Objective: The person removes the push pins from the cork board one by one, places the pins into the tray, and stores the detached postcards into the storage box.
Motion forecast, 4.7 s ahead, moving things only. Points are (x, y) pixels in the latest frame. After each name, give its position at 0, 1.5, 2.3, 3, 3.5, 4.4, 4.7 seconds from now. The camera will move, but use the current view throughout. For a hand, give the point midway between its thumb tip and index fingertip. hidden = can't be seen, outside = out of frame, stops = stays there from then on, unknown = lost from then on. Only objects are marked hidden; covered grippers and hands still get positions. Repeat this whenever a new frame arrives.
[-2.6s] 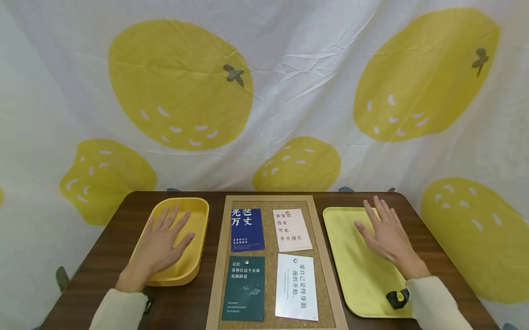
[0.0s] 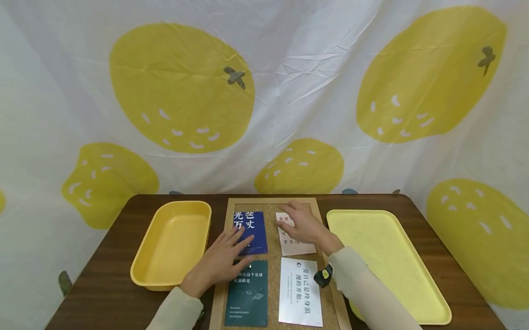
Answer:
right hand: (279, 211) (259, 213) (253, 212) stops

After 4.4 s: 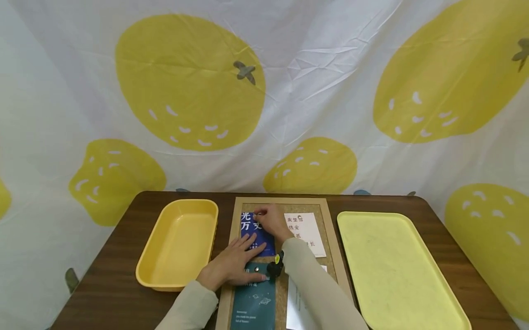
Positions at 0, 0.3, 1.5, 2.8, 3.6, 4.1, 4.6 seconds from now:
small metal push pin: (255, 214) (256, 215) (254, 215) (254, 215) (256, 214) (260, 211) (270, 207)
right hand: (257, 212) (258, 212) (258, 212) (258, 213) (259, 211) (262, 208) (273, 204)

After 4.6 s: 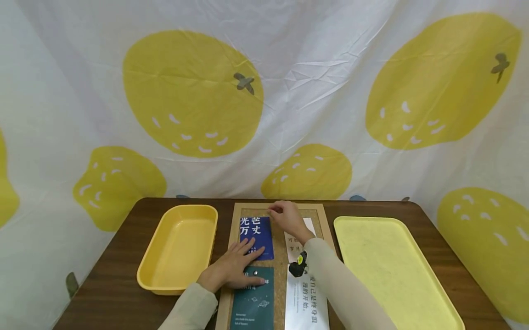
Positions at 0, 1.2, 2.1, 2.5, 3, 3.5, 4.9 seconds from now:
small metal push pin: (269, 211) (306, 208) (333, 216) (340, 218) (349, 221) (354, 225) (355, 229)
right hand: (271, 208) (306, 207) (332, 213) (339, 215) (346, 217) (351, 220) (353, 225)

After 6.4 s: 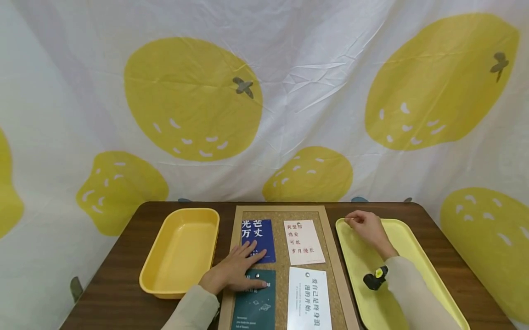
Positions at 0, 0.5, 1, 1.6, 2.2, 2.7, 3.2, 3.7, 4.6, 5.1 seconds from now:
right hand: (344, 216) (318, 220) (286, 226) (276, 226) (270, 220) (271, 218) (270, 219) (269, 218) (266, 224) (266, 225)

